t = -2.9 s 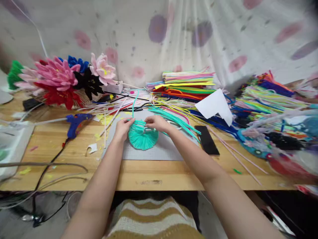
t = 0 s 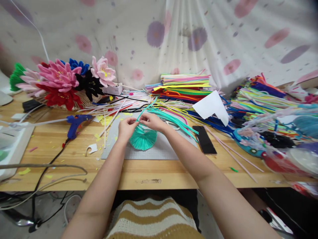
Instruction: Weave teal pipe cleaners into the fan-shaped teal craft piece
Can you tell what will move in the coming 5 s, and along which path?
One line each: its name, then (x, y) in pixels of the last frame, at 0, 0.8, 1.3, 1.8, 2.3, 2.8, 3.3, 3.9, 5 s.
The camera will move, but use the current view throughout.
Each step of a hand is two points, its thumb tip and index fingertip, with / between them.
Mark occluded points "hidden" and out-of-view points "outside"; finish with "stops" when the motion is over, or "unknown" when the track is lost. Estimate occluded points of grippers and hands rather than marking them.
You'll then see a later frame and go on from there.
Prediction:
fan-shaped teal craft piece: (143, 137) (144, 138) (145, 137) (144, 138) (145, 138) (145, 139) (146, 139) (148, 138) (151, 140)
white-handled scissors: (171, 125) (171, 125) (171, 125) (171, 125) (171, 125) (171, 125) (171, 125) (168, 121) (157, 119)
left hand: (139, 122)/(137, 121) (140, 123)/(133, 115) (140, 121)/(137, 120) (138, 120)/(136, 121) (139, 117)/(139, 119) (138, 120)/(138, 122) (141, 120)/(140, 122) (143, 122)/(139, 122) (139, 123)/(141, 116)
right hand: (141, 122)/(140, 122) (137, 119)/(137, 120) (144, 113)/(144, 112) (140, 124)/(140, 125) (139, 125)/(139, 125) (141, 125)/(139, 124) (141, 125)/(143, 125) (172, 120)/(169, 119) (154, 124)/(156, 119)

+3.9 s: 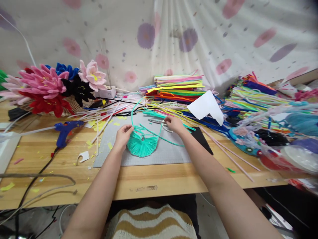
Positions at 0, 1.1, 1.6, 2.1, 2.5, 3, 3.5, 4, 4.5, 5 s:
fan-shaped teal craft piece: (142, 143) (145, 144) (144, 149) (143, 149) (143, 149) (144, 148) (141, 143) stops
white-handled scissors: (163, 123) (150, 123) (137, 128) (136, 127) (135, 128) (137, 127) (156, 125) (160, 125) (165, 125) (165, 125)
left hand: (137, 127)/(133, 127) (132, 128)/(134, 121) (131, 127)/(131, 120) (133, 129)/(129, 125) (132, 128)/(125, 124) (133, 128)/(124, 124) (129, 125)/(125, 122) (131, 123)/(122, 122) (136, 125)/(133, 125) (135, 125)/(131, 127)
right hand: (168, 122)/(164, 121) (148, 128)/(151, 123) (139, 134)/(142, 126) (140, 133)/(143, 126) (137, 133)/(141, 125) (140, 132)/(143, 127) (158, 126)/(160, 123) (147, 123)/(147, 120) (139, 133)/(139, 131) (137, 133)/(138, 136)

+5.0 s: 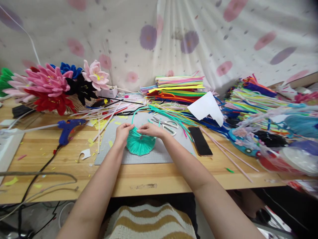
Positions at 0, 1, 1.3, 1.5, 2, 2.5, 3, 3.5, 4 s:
teal pipe cleaner: (167, 139) (167, 139) (167, 139) (167, 139) (167, 139) (167, 139) (167, 139) (168, 129) (165, 130)
left hand: (136, 124)/(132, 126) (134, 129)/(133, 129) (132, 128)/(131, 128) (134, 129)/(133, 129) (141, 125)/(139, 125) (137, 122)/(136, 126) (141, 124)/(139, 118) (143, 125)/(142, 122) (140, 124)/(139, 121)
right hand: (137, 132)/(139, 135) (133, 136)/(139, 134) (135, 137)/(139, 136) (139, 134)/(140, 135) (162, 117)/(162, 117) (172, 111)/(171, 112) (157, 123)/(158, 126) (143, 124)/(142, 125) (140, 123)/(141, 125)

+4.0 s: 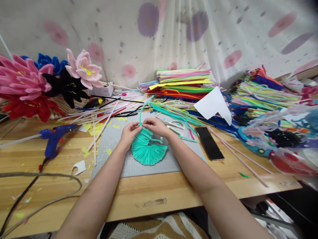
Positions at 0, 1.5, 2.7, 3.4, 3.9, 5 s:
right hand: (143, 126)/(143, 128) (140, 126)/(142, 120) (142, 127)/(139, 123) (142, 127)/(141, 124) (139, 127)/(145, 118) (143, 131)/(145, 121)

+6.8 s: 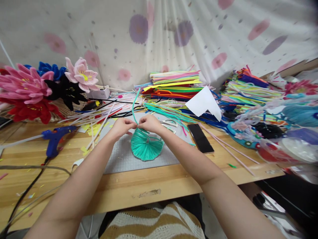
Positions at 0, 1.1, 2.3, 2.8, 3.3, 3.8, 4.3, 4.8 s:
fan-shaped teal craft piece: (147, 145) (147, 146) (143, 141) (141, 137) (141, 137) (140, 138) (144, 142) (142, 139)
teal pipe cleaner: hidden hidden (165, 134) (167, 135) (166, 134) (150, 99) (122, 119) (109, 115)
left hand: (139, 126)/(138, 127) (140, 125)/(138, 126) (135, 122)/(133, 124) (132, 118)/(132, 120) (133, 120)/(132, 121) (134, 121)/(133, 122) (142, 126)/(140, 128) (133, 117)/(134, 121)
right hand: (138, 126)/(139, 128) (139, 128)/(142, 129) (146, 125)/(147, 128) (143, 122)/(144, 124) (140, 120)/(141, 119) (142, 123)/(142, 123) (148, 130)/(147, 131) (142, 118)/(144, 124)

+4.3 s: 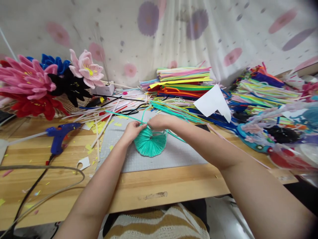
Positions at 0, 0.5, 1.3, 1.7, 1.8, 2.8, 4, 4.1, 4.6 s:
fan-shaped teal craft piece: (150, 142) (148, 139) (147, 139) (147, 140) (147, 140) (147, 139) (144, 136) stops
teal pipe cleaner: (127, 117) (115, 113) (115, 113) (120, 110) (120, 109) (126, 107) (143, 95) (139, 92) (143, 96)
left hand: (149, 125)/(146, 127) (140, 116)/(139, 120) (139, 116)/(140, 118) (143, 120)/(143, 122) (144, 120)/(144, 123) (142, 119)/(136, 116) (137, 115)/(136, 115) (138, 116)/(136, 116) (139, 118)/(138, 121)
right hand: (154, 129)/(153, 130) (149, 117)/(151, 123) (146, 120)/(151, 123) (150, 116)/(149, 123) (148, 119)/(147, 121) (139, 116)/(144, 118) (141, 116)/(140, 117) (142, 117)/(141, 119) (144, 121)/(143, 123)

